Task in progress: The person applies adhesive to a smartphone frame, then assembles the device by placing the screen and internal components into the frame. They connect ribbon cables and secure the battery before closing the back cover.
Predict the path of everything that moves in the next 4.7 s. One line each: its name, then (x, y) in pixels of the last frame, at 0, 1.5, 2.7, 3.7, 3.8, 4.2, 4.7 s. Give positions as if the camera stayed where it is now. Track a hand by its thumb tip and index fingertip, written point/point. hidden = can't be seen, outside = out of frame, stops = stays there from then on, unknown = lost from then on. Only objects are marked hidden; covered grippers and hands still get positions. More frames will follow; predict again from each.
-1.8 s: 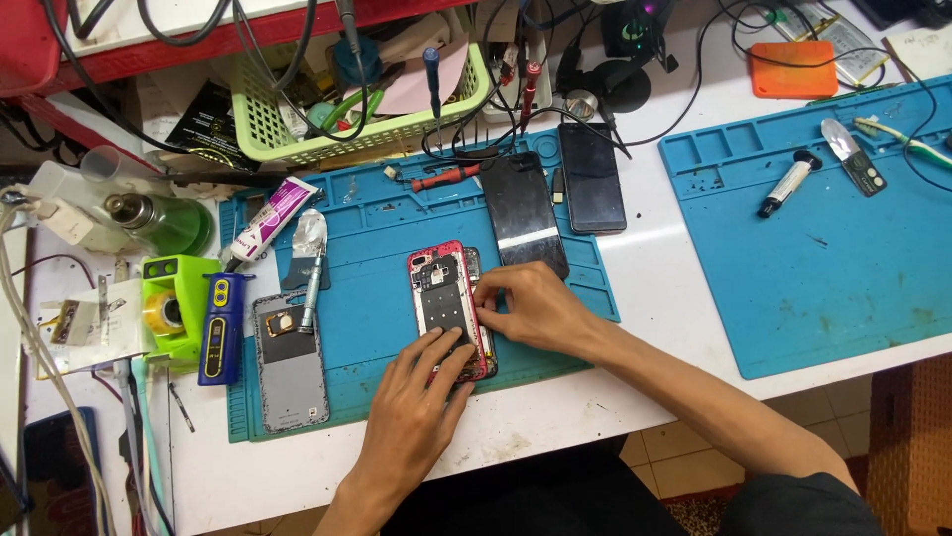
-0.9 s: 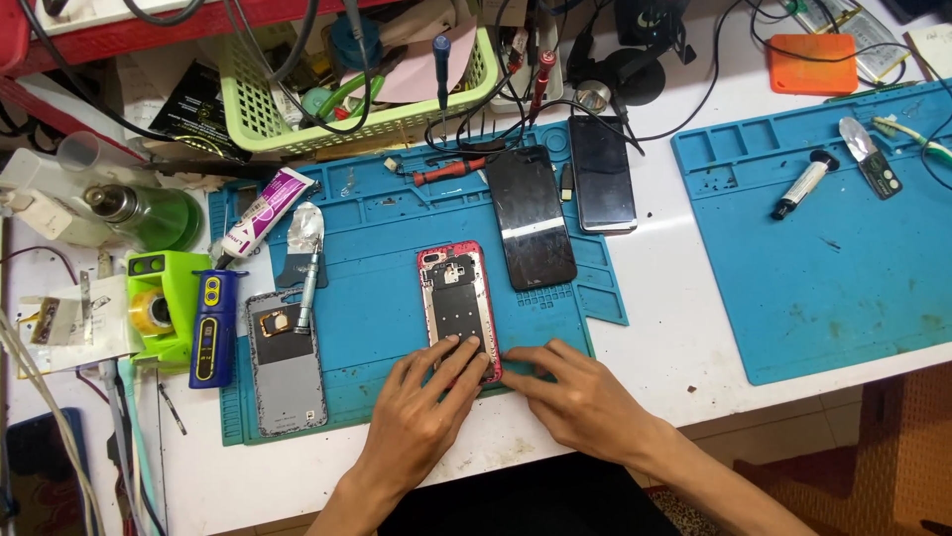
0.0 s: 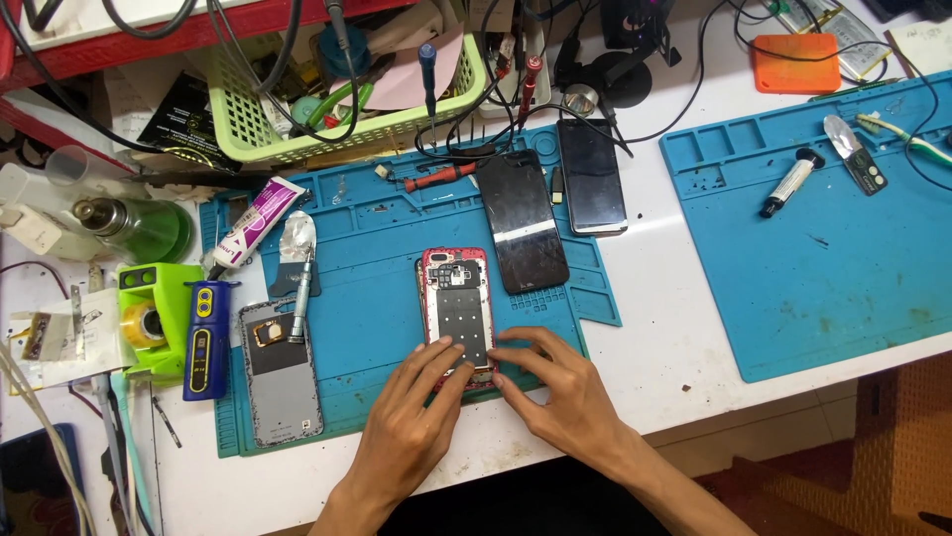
red smartphone frame with screen: (458, 319) (452, 318) (453, 322) (431, 336) (432, 335) (430, 337) (423, 353)
left hand: (463, 391)/(470, 365) (438, 383)/(427, 335) (423, 256)/(422, 245) (390, 270)/(399, 276) (386, 273)/(396, 278) (384, 293)/(403, 288) (407, 324)/(419, 314)
right hand: (496, 376)/(490, 351) (489, 380)/(483, 336) (478, 387)/(472, 310) (464, 384)/(466, 338) (466, 382)/(480, 318) (472, 379)/(474, 354) (464, 389)/(467, 364)

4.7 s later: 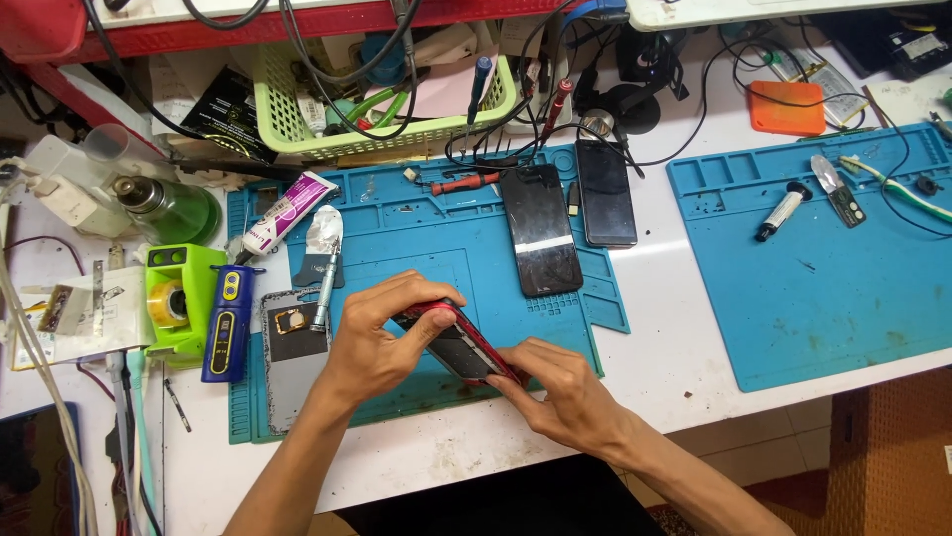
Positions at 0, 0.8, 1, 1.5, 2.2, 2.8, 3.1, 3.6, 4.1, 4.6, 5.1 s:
red smartphone frame with screen: (458, 342) (455, 334) (455, 332) (464, 308) (490, 314) (497, 322) (478, 328) (474, 304) (478, 298) (472, 305) (472, 308)
left hand: (453, 310)/(462, 302) (425, 290)/(431, 303) (423, 291)/(429, 299) (407, 265)/(429, 298) (448, 296)/(457, 285) (450, 289)/(464, 286) (466, 297)/(475, 297) (425, 264)/(442, 273) (434, 261)/(444, 295) (433, 273)/(438, 290) (430, 275)/(438, 295)
right hand: (491, 382)/(493, 359) (493, 374)/(496, 352) (493, 369)/(496, 351) (514, 316)/(504, 331) (480, 290)/(494, 322) (490, 300)/(437, 311) (481, 331)/(460, 331) (483, 300)/(465, 297) (481, 286)/(453, 281) (474, 302)/(461, 299) (468, 300)/(461, 304)

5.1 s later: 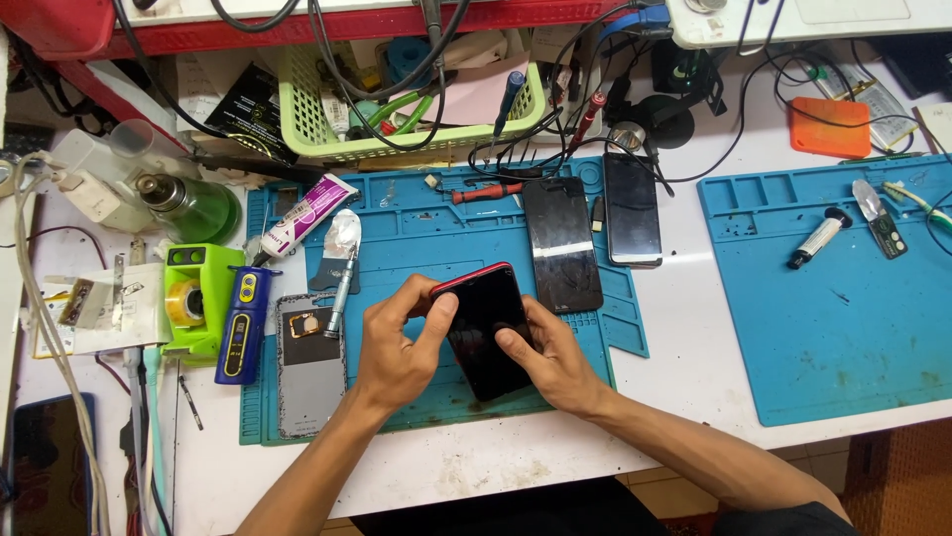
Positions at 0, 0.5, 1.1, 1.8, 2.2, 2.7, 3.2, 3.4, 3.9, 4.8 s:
red smartphone frame with screen: (489, 329) (472, 352) (467, 357) (477, 350) (476, 347) (484, 334) (483, 336) (482, 336) (510, 370) (487, 308)
left hand: (449, 293)/(455, 313) (464, 306)/(464, 312) (462, 304)/(464, 316) (473, 312)/(468, 319) (467, 307)/(469, 315) (456, 296)/(465, 301) (460, 307)/(470, 301) (459, 306)/(471, 303) (451, 301)/(478, 315) (468, 303)/(462, 312)
right hand: (486, 322)/(479, 324) (486, 355)/(485, 359) (484, 354)/(485, 373) (497, 348)/(491, 360) (492, 348)/(484, 358) (494, 321)/(482, 334) (494, 333)/(487, 337) (495, 332)/(486, 332) (490, 335)/(477, 387) (493, 304)/(479, 280)

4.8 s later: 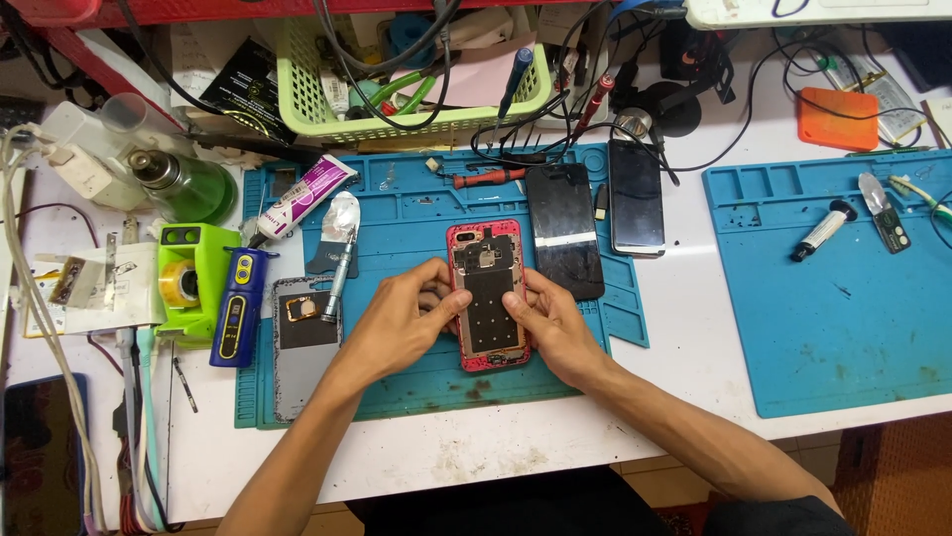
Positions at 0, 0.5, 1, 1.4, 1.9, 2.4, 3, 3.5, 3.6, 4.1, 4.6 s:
red smartphone frame with screen: (488, 295) (464, 296) (464, 310) (467, 310) (468, 308) (471, 321) stops
left hand: (469, 289)/(462, 298) (441, 292)/(432, 275) (442, 292)/(429, 319) (454, 311)/(443, 311) (451, 292)/(434, 244) (450, 308)/(454, 253) (418, 341)/(427, 288) (389, 454)/(407, 388) (397, 497)/(393, 476) (370, 376)/(378, 351) (337, 281)/(329, 285)
right hand: (494, 290)/(480, 266) (493, 329)/(492, 287) (504, 320)/(496, 299) (503, 317)/(497, 293) (502, 323)/(502, 315) (502, 335)/(508, 329) (479, 345)/(492, 349) (478, 354)/(493, 343) (479, 357)/(493, 344) (480, 355)/(493, 342) (491, 388)/(495, 359)

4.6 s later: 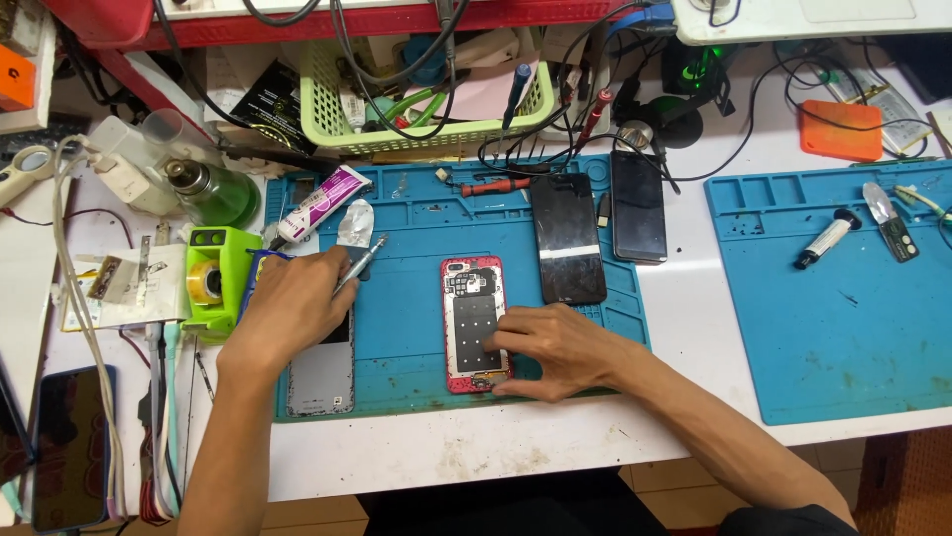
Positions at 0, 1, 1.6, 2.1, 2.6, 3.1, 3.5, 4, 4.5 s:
silver precision screwdriver: (355, 270) (448, 247) (471, 283) (471, 285) stops
left hand: (349, 281)/(341, 285) (442, 253)/(451, 260) (451, 283)/(462, 276) (447, 283)/(459, 281) (457, 292)/(449, 288) (460, 296)/(453, 291) (458, 292)/(448, 291) (459, 294)/(456, 288) (455, 297)/(450, 279)
right hand: (492, 385)/(497, 358) (493, 400)/(492, 362) (506, 298)/(502, 280) (515, 289)/(503, 280) (515, 294)/(505, 284) (517, 292)/(511, 282) (519, 291)/(511, 279) (520, 289)/(513, 281) (517, 297)/(517, 288)

